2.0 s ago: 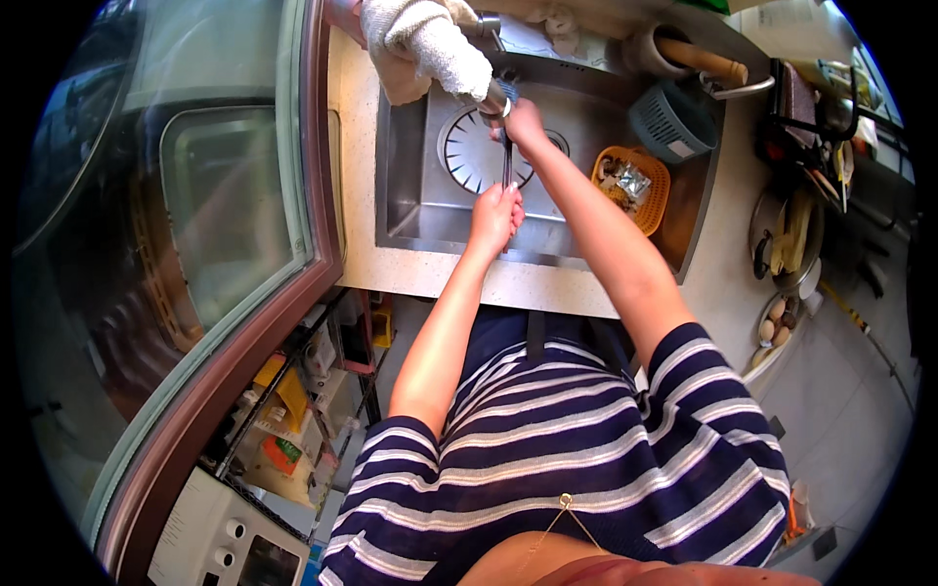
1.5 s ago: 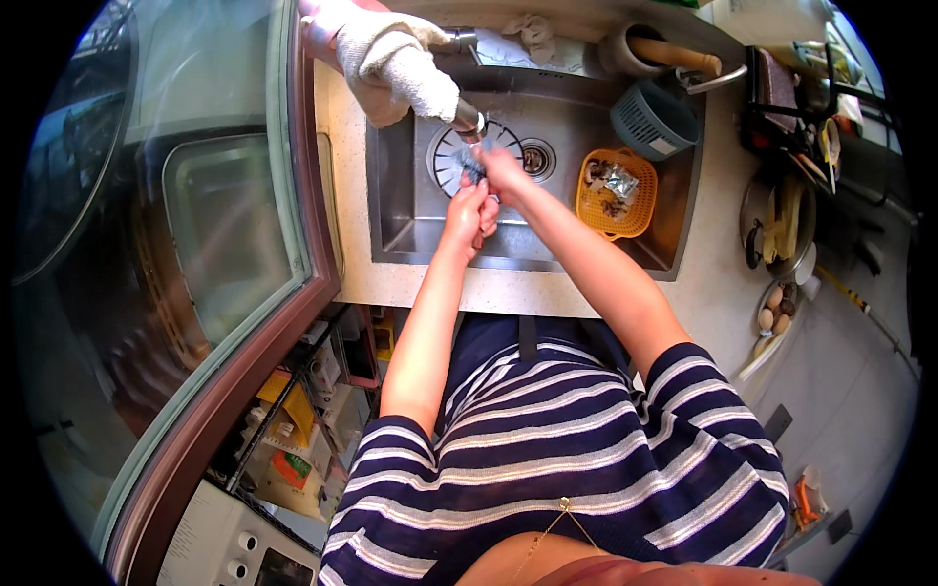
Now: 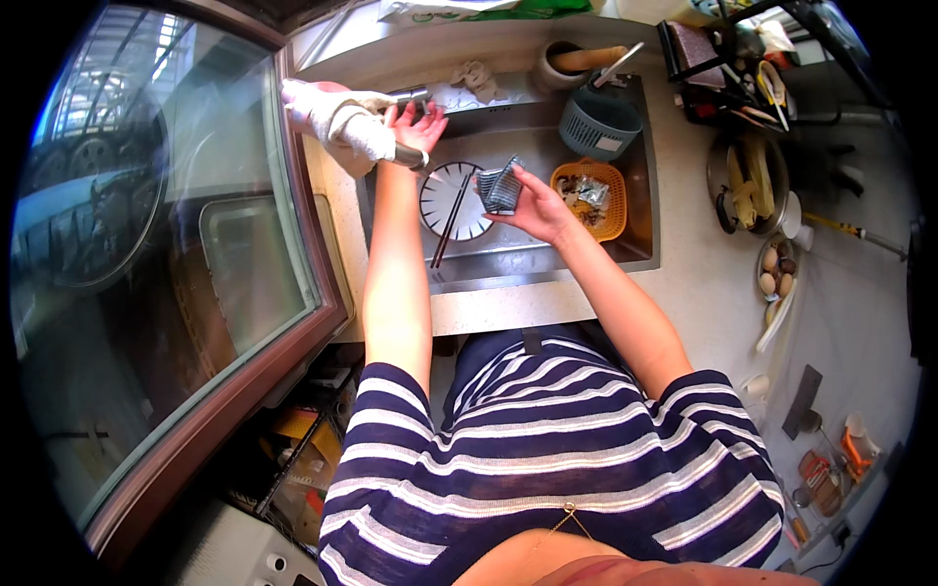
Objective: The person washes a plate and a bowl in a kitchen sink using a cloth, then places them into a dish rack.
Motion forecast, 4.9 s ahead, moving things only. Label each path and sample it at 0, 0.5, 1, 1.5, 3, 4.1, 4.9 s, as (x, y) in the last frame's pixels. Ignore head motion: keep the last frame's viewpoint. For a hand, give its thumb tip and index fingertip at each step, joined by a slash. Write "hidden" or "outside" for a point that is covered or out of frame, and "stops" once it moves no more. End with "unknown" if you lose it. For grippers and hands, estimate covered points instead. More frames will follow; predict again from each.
blue striped dishcloth: (498, 188) (562, 175) (587, 199) (712, 7) (537, 193) hidden (488, 208)
left hand: (392, 104)/(417, 106) (486, 191)/(487, 189) (565, 184)/(562, 168) outside (521, 187)/(528, 173) (512, 193)/(525, 180) (481, 186)/(500, 178)
right hand: (524, 166)/(495, 169) (562, 161)/(549, 160) (586, 184)/(585, 186) (738, 17)/outside (529, 198)/(532, 175) (518, 183)/(528, 168) (493, 203)/(499, 183)

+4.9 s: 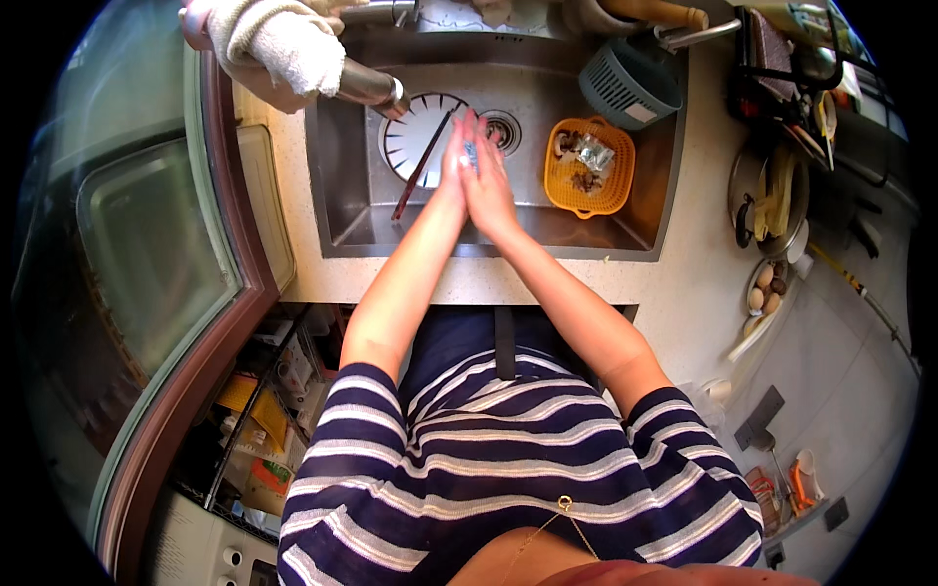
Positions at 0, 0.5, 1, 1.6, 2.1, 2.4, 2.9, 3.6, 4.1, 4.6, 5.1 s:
blue striped dishcloth: (471, 152) (479, 157) (466, 169) (484, 164) (463, 172) (449, 170) (448, 146) (474, 117) (457, 174) (439, 155) (464, 177)
pair of dark chopsticks: (424, 163) (424, 163) (424, 163) (424, 163) (442, 162) (451, 167) (441, 170) (456, 169) (487, 207) (475, 184) (445, 145)
left hand: (467, 123)/(493, 116) (467, 135)/(463, 119) (456, 160)/(456, 144) (448, 178)/(439, 181) (444, 184)/(446, 200) (457, 191)/(462, 208) (451, 191)/(457, 207) (439, 176)/(451, 186) (420, 116)/(444, 117) (421, 112)/(430, 112) (414, 109)/(426, 115)
right hand: (479, 148)/(490, 123) (471, 166)/(474, 147) (467, 159)/(464, 156) (490, 144)/(487, 152) (480, 154)/(465, 155) (452, 161)/(452, 155) (457, 130)/(445, 139) (468, 110)/(458, 120) (448, 165)/(458, 166) (437, 145)/(446, 142) (455, 170)/(461, 169)

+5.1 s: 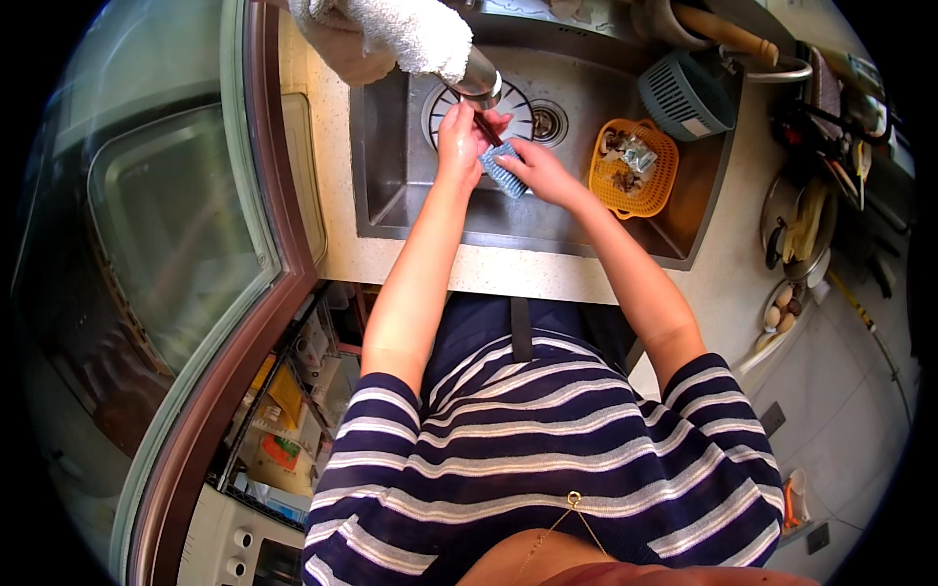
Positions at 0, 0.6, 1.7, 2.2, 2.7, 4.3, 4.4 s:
blue striped dishcloth: (504, 168) (521, 141) (544, 166) (559, 139) (528, 110) (603, 134) (609, 137)
pair of dark chopsticks: (495, 139) (435, 119) (516, 125) (484, 147) (488, 153) (464, 154) (465, 157)
white bowl with dark radial stripes: (481, 125) (481, 124) (555, 130) (540, 126) (542, 126) (529, 128) (527, 128)
left hand: (456, 97)/(468, 103) (452, 137)/(440, 134) (517, 139)/(523, 93) (510, 157)/(509, 150) (510, 155)/(499, 114) (492, 140)/(489, 123) (493, 142)/(493, 126)
right hand: (496, 162)/(500, 160) (527, 128)/(523, 128) (549, 157)/(542, 151) (577, 137)/(580, 117) (548, 111)/(540, 100) (615, 140)/(614, 123) (615, 142)/(615, 124)

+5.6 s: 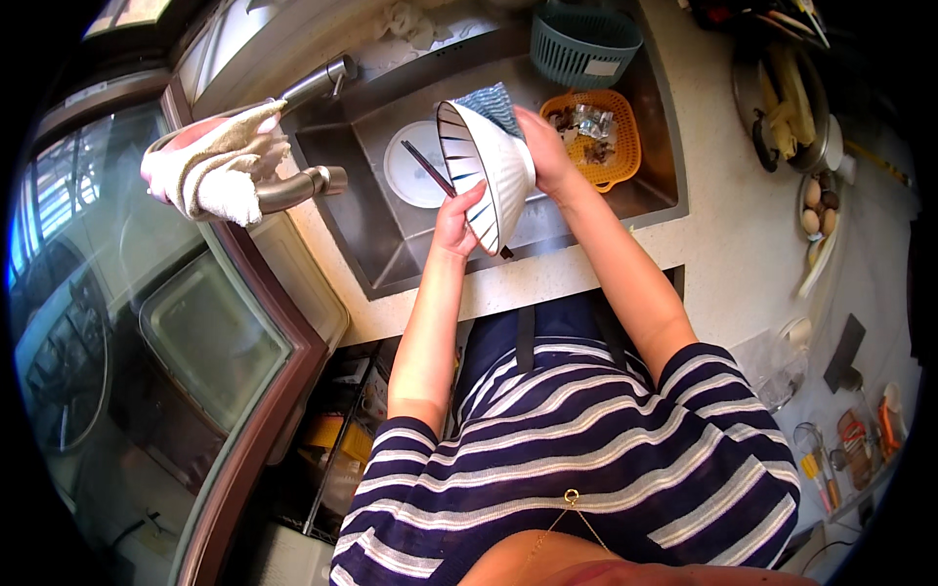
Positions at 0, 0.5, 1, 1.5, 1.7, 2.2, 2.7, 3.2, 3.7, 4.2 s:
blue striped dishcloth: (492, 108) (486, 165) (431, 143) (495, 128) (523, 122) (520, 154) (518, 178) (522, 160) (519, 180) (508, 176)
pair of dark chopsticks: (453, 195) (444, 182) (439, 188) (431, 186) (421, 177) (431, 179) (440, 156) (457, 149) (399, 191) (391, 183)
white bowl with dark radial stripes: (484, 173) (446, 142) (486, 176) (462, 153) (449, 146) (463, 147) (463, 129) (466, 112) (477, 104) (477, 104)
left hand: (477, 188)/(492, 171) (472, 169)/(481, 158) (475, 186)/(475, 184) (456, 166)/(461, 162) (449, 159)/(451, 160) (457, 163)/(458, 162) (460, 149)/(457, 156) (468, 138)/(467, 143) (418, 188)/(406, 192) (405, 197)/(406, 197)
right hand: (508, 114)/(485, 111) (493, 181)/(500, 135) (485, 120)/(459, 129) (528, 138)/(513, 139) (533, 120)/(516, 118) (536, 135)/(523, 130) (535, 166)/(520, 168) (532, 149)/(524, 156) (530, 164)/(522, 174) (512, 170)/(511, 173)

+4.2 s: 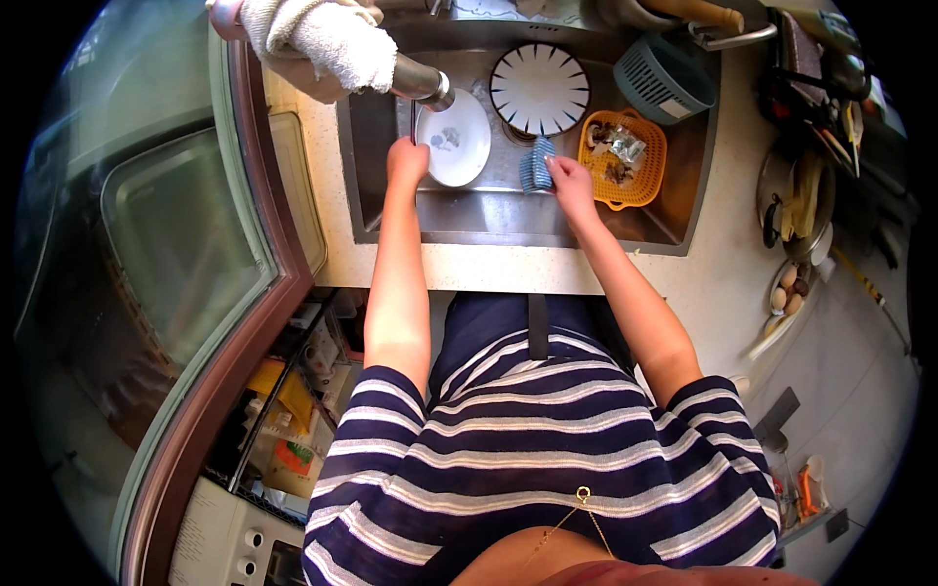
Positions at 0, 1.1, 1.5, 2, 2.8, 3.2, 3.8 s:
blue striped dishcloth: (536, 164) (526, 101) (469, 136) (547, 155) (481, 124) (517, 150) (572, 176)
pair of dark chopsticks: (413, 129) (456, 167) (471, 179) (455, 221) (472, 216) (449, 168) (481, 220)
white plate with gray motif: (453, 138) (531, 160) (554, 167) (522, 172) (535, 176) (508, 157) (500, 149)
left hand: (423, 148)/(422, 148) (488, 170)/(476, 152) (458, 140)/(492, 150) (470, 150)/(474, 148) (488, 183)/(486, 162) (479, 168)/(467, 149) (463, 161)/(473, 160)
right hand: (544, 160)/(539, 162) (544, 104)/(543, 98) (482, 147)/(488, 129) (554, 166)/(550, 163) (508, 125)/(496, 112) (528, 149)/(523, 139) (591, 184)/(578, 163)

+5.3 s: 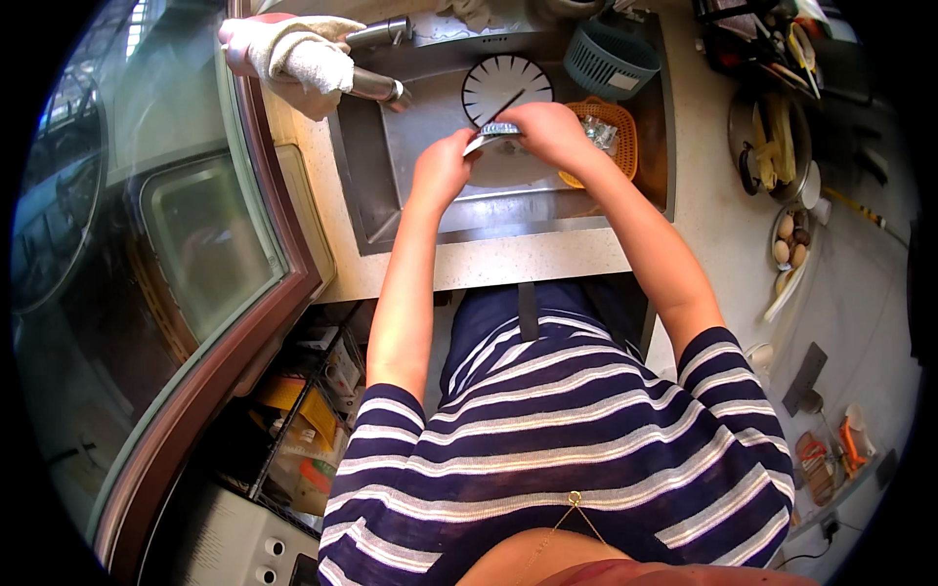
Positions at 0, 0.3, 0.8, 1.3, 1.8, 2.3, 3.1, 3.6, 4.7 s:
blue striped dishcloth: (501, 130) (523, 125) (498, 165) (546, 112) (525, 143) (437, 176) (534, 154) (648, 54) hidden
pair of dark chopsticks: (491, 117) (441, 169) (421, 158) (402, 174) (432, 163) (407, 179) (399, 121) (408, 43) (435, 145)
white plate with gray motif: (488, 141) (486, 119) (501, 135) (487, 149) (481, 147) (450, 158) stops
left hand: (477, 150)/(470, 136) (426, 139)/(459, 142) (454, 152)/(468, 139) (435, 168)/(447, 158) (433, 143)/(455, 158) (409, 146)/(422, 156) (412, 115)/(400, 99) (422, 58)/(407, 26) (446, 142)/(439, 140)
right hand: (522, 133)/(503, 120) (535, 126)/(513, 100) (521, 202)/(495, 176) (533, 124)/(540, 99) (502, 163)/(507, 146) (447, 188)/(443, 173) (527, 164)/(535, 150) (629, 65)/(652, 50) (425, 141)/(429, 133)

